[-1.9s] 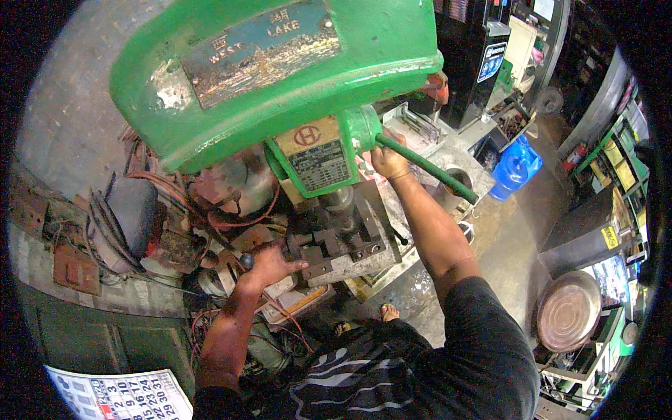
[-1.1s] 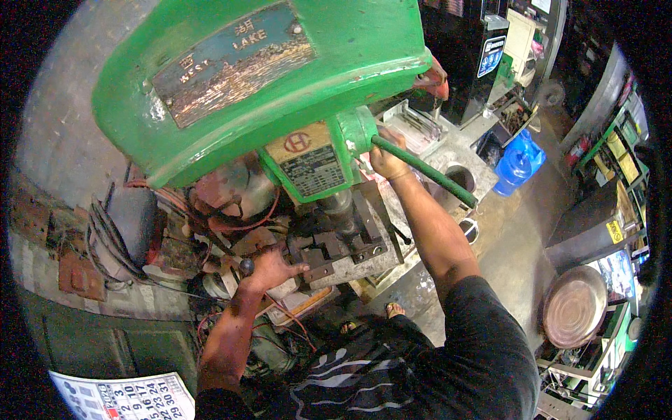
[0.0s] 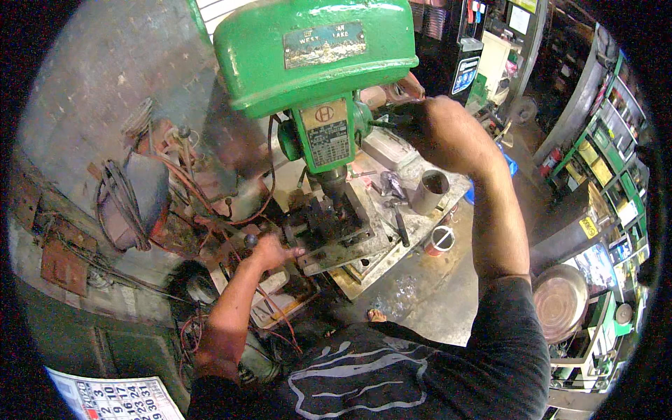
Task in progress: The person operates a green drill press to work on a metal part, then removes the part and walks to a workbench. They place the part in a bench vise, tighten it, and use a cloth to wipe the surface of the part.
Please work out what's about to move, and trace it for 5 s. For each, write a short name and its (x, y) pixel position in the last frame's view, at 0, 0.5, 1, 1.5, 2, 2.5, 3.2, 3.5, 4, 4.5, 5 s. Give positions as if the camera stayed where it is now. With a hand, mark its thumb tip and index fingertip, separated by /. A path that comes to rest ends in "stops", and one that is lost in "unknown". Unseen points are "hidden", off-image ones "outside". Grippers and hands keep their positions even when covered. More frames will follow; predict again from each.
green drill press feed handle: (382, 123) (378, 148) (371, 142) (372, 153) (376, 153) (380, 154) (383, 154) (390, 151) (404, 144) stops
right hand: (412, 130)/(405, 123) (394, 174)/(385, 160) (352, 146)/(350, 140) (353, 143)/(352, 141) (352, 140)/(349, 137) (350, 139)/(350, 139) (352, 142)/(352, 139) (357, 146)/(354, 138) stops

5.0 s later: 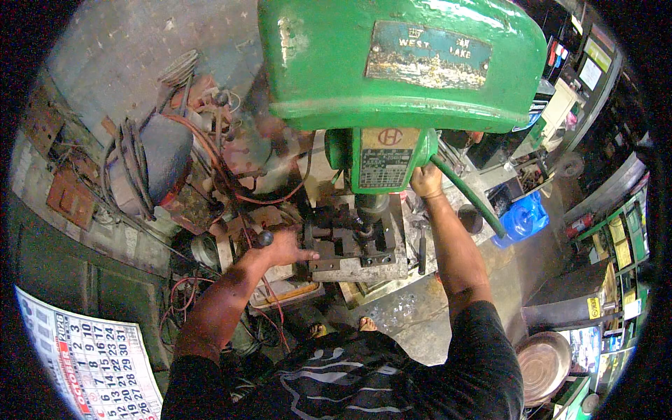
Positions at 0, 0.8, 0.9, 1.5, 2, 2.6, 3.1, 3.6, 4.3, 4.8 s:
green drill press feed handle: (450, 174) (450, 175) (449, 176) (449, 175) (454, 170) (451, 183) (439, 143) (428, 187) (438, 198) (438, 198)
left hand: (316, 260)/(298, 233) (316, 259)/(298, 230) (316, 258)/(297, 228) (316, 260)/(299, 231) (315, 258)/(296, 232) (320, 251)/(305, 221) (315, 254)/(296, 224) (308, 258)/(288, 239) (279, 253)/(270, 234) (306, 278)/(290, 277)
right hand: (409, 163)/(409, 155) (409, 163)/(409, 156) (408, 163)/(408, 155) (410, 159)/(408, 156) (413, 168)/(414, 166) (505, 130)/(503, 116) (447, 78)/(446, 68) (406, 122)/(405, 119) (446, 191)/(445, 198) (426, 319)/(429, 315)

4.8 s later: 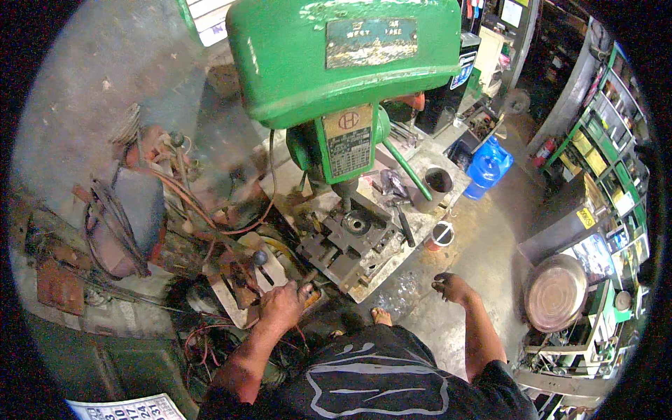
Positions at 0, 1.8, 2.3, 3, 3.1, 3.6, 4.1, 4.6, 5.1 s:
green drill press feed handle: (403, 163) (403, 163) (403, 163) (403, 163) (403, 163) (403, 163) (386, 129) (398, 157) (391, 151)
steel drill vise: (342, 239) (331, 244) (328, 240) (287, 255) (288, 254) (317, 247) (335, 239) (339, 240) (337, 234)
left hand: (308, 287)/(293, 292) (290, 278)/(273, 268) (293, 278)/(273, 266) (267, 284)/(252, 271) (267, 284)/(253, 271) (283, 273)/(261, 258) (313, 257)/(285, 255) (314, 255)/(289, 257) (308, 250)/(286, 254)
right hand: (432, 285)/(434, 281) (416, 277)/(419, 269) (411, 277)/(413, 271) (400, 297)/(400, 295) (401, 293)/(402, 289) (413, 231)/(410, 229) (380, 52)/(362, 63) (431, 198)/(423, 182) (383, 172)/(391, 178)

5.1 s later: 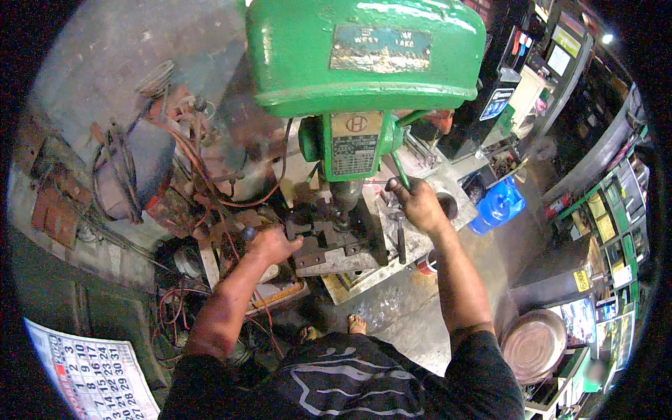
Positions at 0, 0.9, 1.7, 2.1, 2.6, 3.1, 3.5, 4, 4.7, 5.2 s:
green drill press feed handle: (398, 163) (417, 143) (418, 163) (418, 165) (417, 166) stops
right hand: (389, 183)/(396, 191) (385, 169)/(385, 156) (381, 157)/(383, 141) (380, 157)/(381, 145) (379, 158)/(378, 146) (382, 154)/(381, 135) (381, 152)/(381, 135) (377, 155)/(379, 139) stops

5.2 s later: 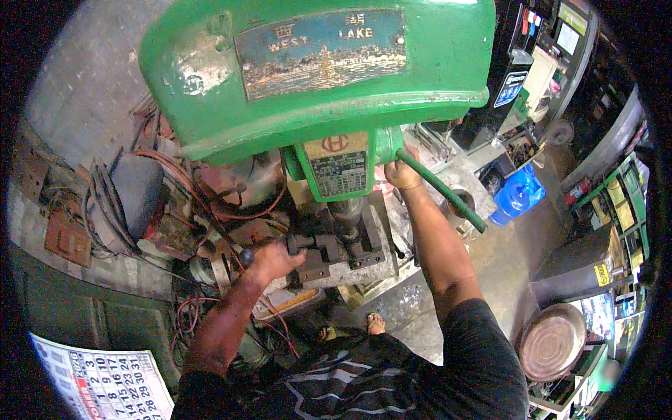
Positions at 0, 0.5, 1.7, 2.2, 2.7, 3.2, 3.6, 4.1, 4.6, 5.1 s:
green drill press feed handle: (422, 171) (399, 171) (423, 198) stops
steel drill vise: (337, 247) (340, 242) (333, 246) (333, 246) (333, 246) (333, 246) (332, 243) (332, 246) (345, 237) (344, 223)
blue-handled screwdriver: hidden hidden hidden (367, 253) (391, 262) (305, 299) (267, 281) (235, 294) (226, 289) (229, 266)
left hand: (304, 254)/(283, 251) (307, 253)/(284, 244) (259, 145)/(247, 137) (187, 165)/(196, 151) (248, 218)/(235, 203) (271, 273)/(263, 258) (274, 263)/(269, 246) (266, 269)/(272, 257) (267, 265)/(269, 251) (277, 268)/(278, 251)
right hand: (382, 152)/(384, 141) (399, 201)/(409, 185) (419, 279)/(429, 267) (393, 243)/(396, 236) (388, 277)/(391, 275) (324, 327)/(320, 304) (284, 306)/(278, 282) (229, 295)/(234, 280) (216, 279)/(223, 272) (214, 272)/(233, 271)

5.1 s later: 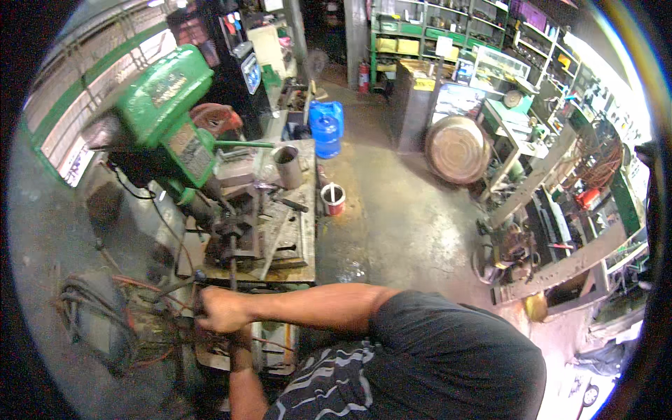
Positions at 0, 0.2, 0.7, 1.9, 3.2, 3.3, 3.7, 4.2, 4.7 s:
steel drill vise: (235, 228) (236, 235) (227, 239) (244, 233) (242, 242) (241, 240) (244, 227) stops
round metal part: (234, 221) (231, 222) (226, 223) (240, 215) (226, 227) (230, 210) (278, 188) (287, 165) hidden
blue-handled screwdriver: (202, 307) (208, 306) (245, 305) (193, 335) (264, 208) (267, 200) (308, 171) (311, 150) (291, 127)
left hand: (242, 310)/(231, 303) (247, 307)/(235, 299) (245, 233)/(216, 231) (242, 308)/(256, 306) (247, 309)/(233, 318) (256, 306)/(236, 316) (308, 286)/(289, 278) (322, 324)/(312, 329) (321, 274)/(313, 280)
right hand: (200, 326)/(211, 315) (209, 324)/(217, 309) (246, 312)/(245, 310) (214, 344)/(212, 339) (275, 205)/(273, 207) (281, 199)/(277, 202) (320, 165)/(318, 168) (315, 151)/(315, 149) (292, 134)/(287, 128)

